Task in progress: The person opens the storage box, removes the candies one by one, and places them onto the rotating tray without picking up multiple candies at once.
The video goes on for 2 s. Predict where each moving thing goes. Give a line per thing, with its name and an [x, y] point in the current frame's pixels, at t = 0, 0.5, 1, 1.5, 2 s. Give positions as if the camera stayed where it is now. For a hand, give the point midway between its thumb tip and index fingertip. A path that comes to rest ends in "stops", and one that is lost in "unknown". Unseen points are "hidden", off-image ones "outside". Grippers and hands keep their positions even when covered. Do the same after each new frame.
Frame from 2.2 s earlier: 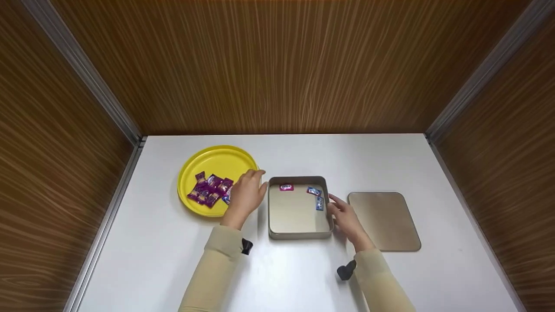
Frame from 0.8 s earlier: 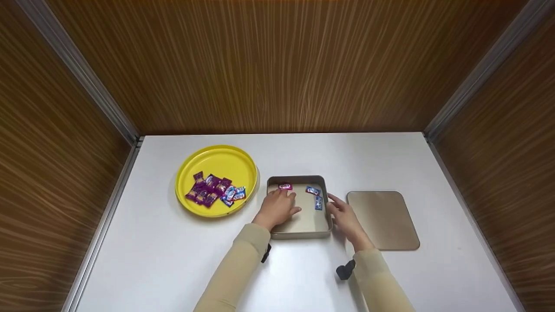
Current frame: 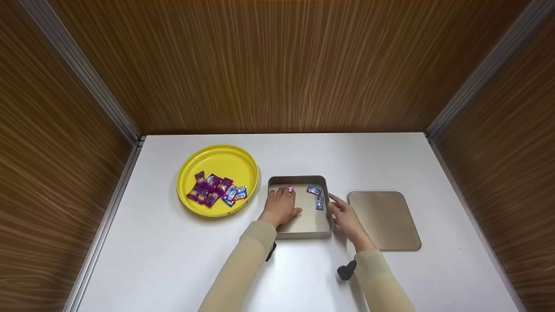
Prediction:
pink wrapped candy: [289, 189] hidden hidden hidden [288, 204]

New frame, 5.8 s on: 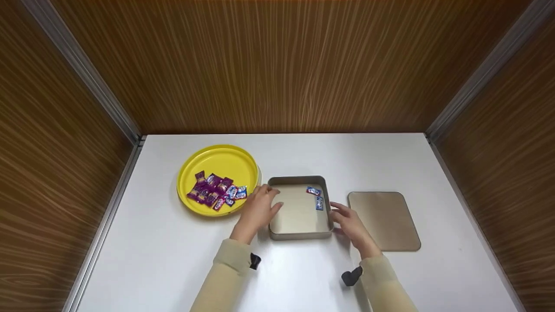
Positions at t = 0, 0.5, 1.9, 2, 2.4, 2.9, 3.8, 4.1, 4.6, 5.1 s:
blue wrapped candy: [319, 203] [319, 203] [316, 201] [313, 201] hidden hidden hidden hidden hidden [256, 188]
left hand: [286, 195] [311, 207] [321, 220] [319, 220] [304, 215] [294, 212] [293, 211] [292, 211] [287, 202] [265, 186]

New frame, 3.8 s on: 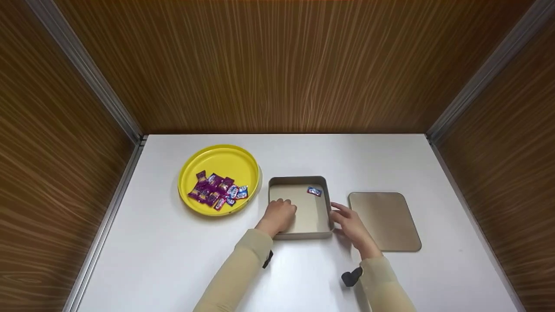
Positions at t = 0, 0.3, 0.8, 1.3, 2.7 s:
blue wrapped candy: hidden hidden hidden [257, 187] [239, 182]
left hand: [293, 211] [293, 211] [288, 202] [266, 185] [248, 175]

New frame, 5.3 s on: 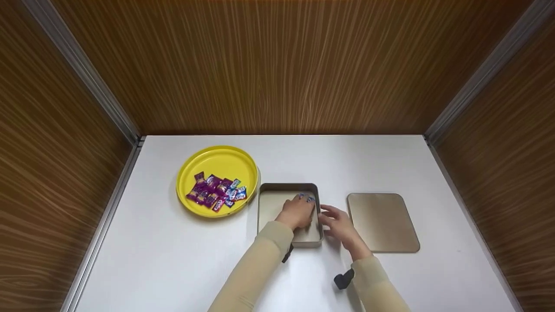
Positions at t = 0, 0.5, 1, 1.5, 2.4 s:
blue wrapped candy: [306, 198] [306, 202] hidden hidden [281, 201]
left hand: [316, 206] [313, 210] [305, 209] [301, 210] [283, 198]

